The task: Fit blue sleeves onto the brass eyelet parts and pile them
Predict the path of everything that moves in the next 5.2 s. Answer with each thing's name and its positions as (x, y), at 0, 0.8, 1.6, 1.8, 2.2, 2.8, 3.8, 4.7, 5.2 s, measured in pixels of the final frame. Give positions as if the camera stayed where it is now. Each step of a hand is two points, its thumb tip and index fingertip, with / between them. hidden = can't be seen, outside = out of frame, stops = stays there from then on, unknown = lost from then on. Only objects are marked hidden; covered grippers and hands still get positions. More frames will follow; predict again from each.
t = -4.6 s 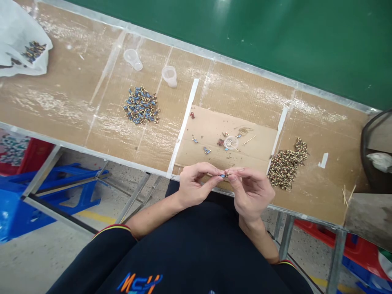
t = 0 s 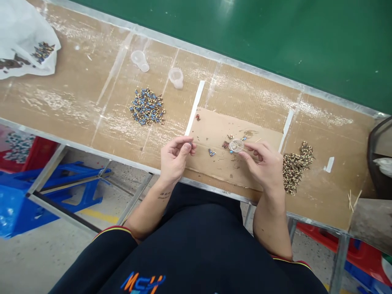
small blue sleeve: hidden (213, 160) (224, 170) (223, 171) (223, 171) (215, 166) (217, 165) (214, 165) (219, 171)
wooden toothpick: (241, 149) (237, 147) (237, 174) (236, 173) (236, 173) (241, 148) (242, 151) (238, 150) (248, 150)
left hand: (191, 143)/(192, 141) (215, 161)/(214, 160) (224, 169)/(225, 170) (223, 169)/(226, 170) (223, 168)/(225, 170) (216, 167)/(213, 167) (218, 165)/(216, 163) (214, 165)/(214, 165) (221, 172)/(219, 173)
right hand: (239, 150)/(241, 145) (244, 145)/(242, 150) (247, 171)/(246, 175) (245, 171)/(243, 176) (244, 171)/(243, 176) (245, 147)/(241, 147) (292, 155)/(286, 151) (237, 152)/(235, 151) (255, 153)/(254, 155)

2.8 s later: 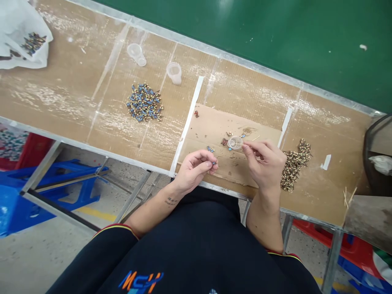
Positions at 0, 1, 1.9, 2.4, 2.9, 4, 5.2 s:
small blue sleeve: (214, 163) (216, 162) (213, 162) (218, 168) (221, 170) (222, 172) (217, 167)
wooden toothpick: (240, 145) (242, 148) (237, 147) (247, 147) (236, 173) (235, 174) (239, 147)
left hand: (215, 163)/(212, 164) (217, 162)/(215, 160) (213, 162)/(213, 162) (219, 169)/(218, 170) (222, 171)/(223, 172) (223, 172)/(224, 174) (218, 168)/(218, 167)
right hand: (244, 144)/(241, 144) (291, 152)/(285, 149) (236, 150)/(234, 148) (254, 151)/(253, 152) (247, 173)/(247, 178) (241, 175)/(244, 180) (291, 153)/(291, 148)

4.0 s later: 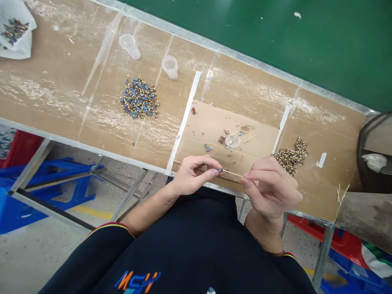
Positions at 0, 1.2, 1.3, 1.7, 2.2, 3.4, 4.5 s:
small blue sleeve: (220, 171) (214, 165) (216, 167) (216, 169) (214, 164) (218, 166) (219, 169)
brass eyelet part: hidden hidden hidden hidden hidden (249, 172) (236, 177)
wooden toothpick: (233, 173) (237, 146) stops
left hand: (221, 171)/(221, 172) (215, 167)/(215, 165) (217, 168)/(217, 167) (217, 169)/(218, 168) (216, 165)/(213, 165) (221, 167)/(216, 166) (222, 172)/(218, 171)
right hand: (239, 174)/(241, 179) (288, 151)/(288, 147) (282, 155)/(281, 152) (283, 154)/(280, 156) (288, 155)/(284, 156) (243, 175)/(248, 175) (232, 180)/(235, 181)

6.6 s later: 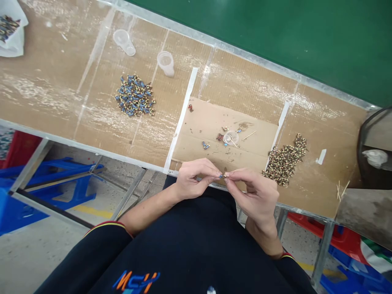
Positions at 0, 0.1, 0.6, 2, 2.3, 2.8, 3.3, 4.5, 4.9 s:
small blue sleeve: (221, 176) (221, 176) (222, 174) (222, 175) (222, 176) (219, 174) (145, 105) hidden hidden
small blue sleeve: (204, 145) (204, 145) (204, 145) (204, 145) (204, 145) (204, 145) (204, 145) hidden (196, 147)
left hand: (221, 176)/(222, 180) (222, 177)/(222, 180) (222, 174)/(222, 176) (221, 175)/(224, 176) (220, 175)/(225, 178) (220, 175)/(223, 177) (142, 105)/(144, 112) (187, 136)/(198, 137) (198, 147)/(195, 147)
right hand: (226, 177)/(225, 178) (227, 177)/(224, 179) (226, 174)/(222, 175) (225, 173)/(221, 178) (226, 174)/(222, 179) (223, 173)/(217, 174) (236, 169)/(230, 161) (230, 147)/(228, 143) (239, 138)/(236, 140)

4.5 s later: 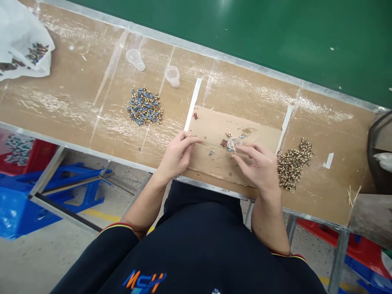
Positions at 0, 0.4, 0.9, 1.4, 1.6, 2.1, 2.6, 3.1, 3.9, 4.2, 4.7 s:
small blue sleeve: hidden (202, 153) (221, 169) (225, 175) (225, 175) (225, 175) (225, 176) (221, 172) (219, 165) (218, 166) (228, 173)
wooden toothpick: (235, 148) (239, 143) (242, 176) (239, 177) (238, 176) (236, 176) (236, 177) (241, 144) (239, 148) stops
left hand: (193, 143)/(203, 143) (203, 153)/(200, 152) (223, 171)/(220, 168) (227, 175)/(224, 175) (227, 176)/(225, 175) (228, 176)/(224, 176) (229, 177)/(224, 177) (223, 172)/(221, 173) (222, 165)/(219, 165) (221, 166)/(218, 165) (229, 174)/(227, 174)
right hand: (234, 152)/(232, 149) (243, 144)/(240, 146) (257, 179)/(254, 180) (248, 178)/(249, 177) (244, 178)/(247, 176) (241, 178)/(241, 178) (243, 179)/(242, 178) (246, 148)/(244, 147) (279, 154)/(276, 149) (283, 153)/(281, 153) (241, 173)/(240, 175)

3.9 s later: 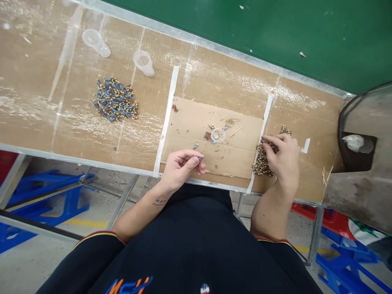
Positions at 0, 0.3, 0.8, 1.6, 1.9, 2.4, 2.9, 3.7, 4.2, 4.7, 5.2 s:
small blue sleeve: (200, 159) (200, 159) (211, 166) (211, 170) (212, 173) (210, 171) (212, 167) (213, 171) (191, 147) hidden hidden
brass eyelet part: hidden hidden (225, 166) (214, 169) (214, 171) (212, 169) (216, 166) (215, 170) (193, 146) hidden hidden
left hand: (202, 158)/(202, 159) (202, 159)/(201, 159) (211, 167)/(210, 168) (211, 171)/(210, 173) (209, 173)/(210, 176) (210, 171)/(209, 173) (212, 170)/(211, 168) (211, 172)/(213, 173) (183, 146)/(186, 147) (139, 118)/(138, 110) (195, 147)/(194, 149)
right hand: (263, 143)/(260, 138) (266, 141)/(264, 142) (224, 165)/(222, 167) (215, 168)/(213, 174) (213, 172)/(212, 177) (211, 170)/(209, 174) (218, 166)/(211, 167) (213, 170)/(210, 173) (221, 161)/(219, 148) (237, 150)/(237, 141) (223, 144)/(221, 143)

